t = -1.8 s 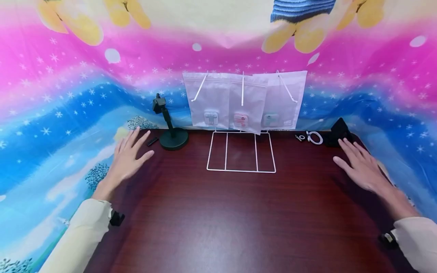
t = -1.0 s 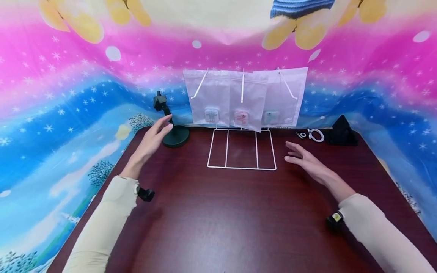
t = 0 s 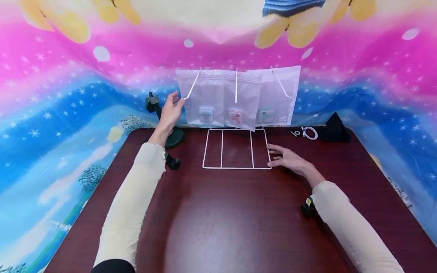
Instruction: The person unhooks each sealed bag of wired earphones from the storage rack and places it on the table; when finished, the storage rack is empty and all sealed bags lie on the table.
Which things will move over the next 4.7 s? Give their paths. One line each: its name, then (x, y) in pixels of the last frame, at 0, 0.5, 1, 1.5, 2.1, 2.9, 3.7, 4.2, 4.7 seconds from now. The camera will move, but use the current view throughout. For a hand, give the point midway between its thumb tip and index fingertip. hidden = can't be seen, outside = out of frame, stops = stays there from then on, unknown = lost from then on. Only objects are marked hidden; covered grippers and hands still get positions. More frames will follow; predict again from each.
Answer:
white sealed bag with blue earphones: (201, 98) (201, 98) (203, 98) (202, 99) (201, 106) (194, 119) (187, 130) (182, 133) (175, 149)
left hand: (177, 95) (175, 85) (175, 73) (178, 80) (174, 84) (167, 93) (158, 98) (149, 104) (144, 123)

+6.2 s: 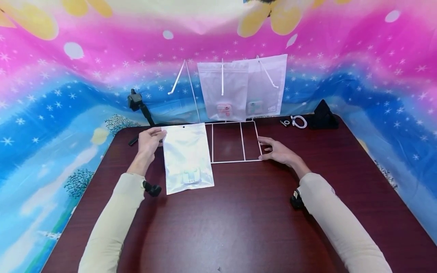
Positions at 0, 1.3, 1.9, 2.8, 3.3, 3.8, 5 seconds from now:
white sealed bag with blue earphones: (188, 158) (194, 165) stops
white sealed bag with pink earphones: (224, 91) (224, 91) (224, 91) (225, 92) (221, 101) (220, 108) (223, 125)
left hand: (162, 130) (177, 116) (192, 79) (203, 77) (202, 79) (200, 85) (198, 100)

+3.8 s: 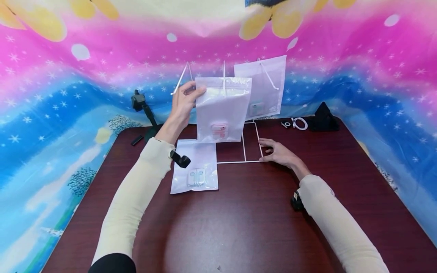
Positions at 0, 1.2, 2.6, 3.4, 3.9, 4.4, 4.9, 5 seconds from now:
white sealed bag with pink earphones: (222, 109) (224, 126) (152, 149) (130, 162) (138, 169) (145, 174) (148, 175) (149, 175)
left hand: (202, 86) (200, 100) (124, 130) (99, 138) (115, 143) (127, 150) (131, 152) (132, 152)

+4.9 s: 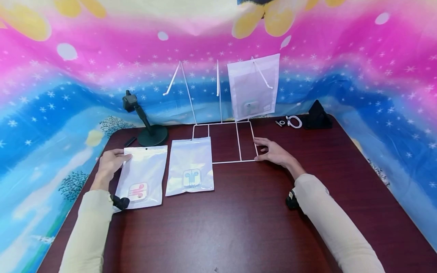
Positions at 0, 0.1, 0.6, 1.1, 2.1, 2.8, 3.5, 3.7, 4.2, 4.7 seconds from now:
white sealed bag with green earphones: (253, 87) (253, 87) (253, 87) (253, 87) (253, 87) (253, 87) (253, 87) (253, 89) (256, 92) (264, 102)
left hand: (124, 153) (125, 154) (137, 127) (186, 131) (191, 138) stops

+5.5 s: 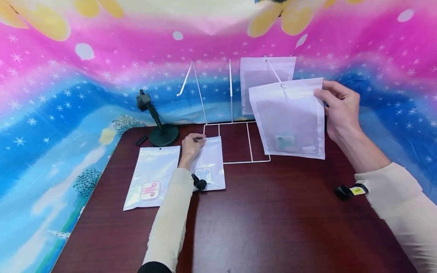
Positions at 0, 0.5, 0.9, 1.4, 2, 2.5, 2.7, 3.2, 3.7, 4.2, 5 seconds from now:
white sealed bag with green earphones: (290, 119) (294, 126) (274, 147) (264, 158) (260, 158) stops
white sealed bag with black earphones: (266, 79) (266, 79) (266, 79) (266, 79) (266, 79) (266, 79) (266, 79) (266, 79) (266, 79) (266, 86) (272, 96)
right hand: (310, 86) (315, 91) (293, 115) (278, 128) (272, 133) (274, 132) (276, 131) (287, 121) (297, 84) (290, 67) (293, 72)

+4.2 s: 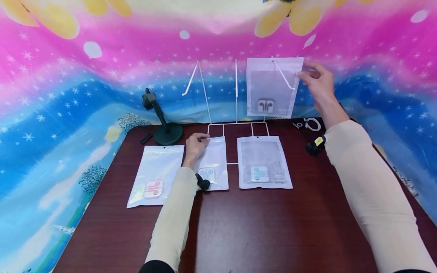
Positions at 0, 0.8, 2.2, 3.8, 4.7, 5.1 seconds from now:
white sealed bag with black earphones: (273, 87) (280, 97) (296, 119) (331, 160) (321, 165) (319, 166)
right hand: (297, 67) (300, 73) (324, 92) (350, 128) (332, 139) (334, 140)

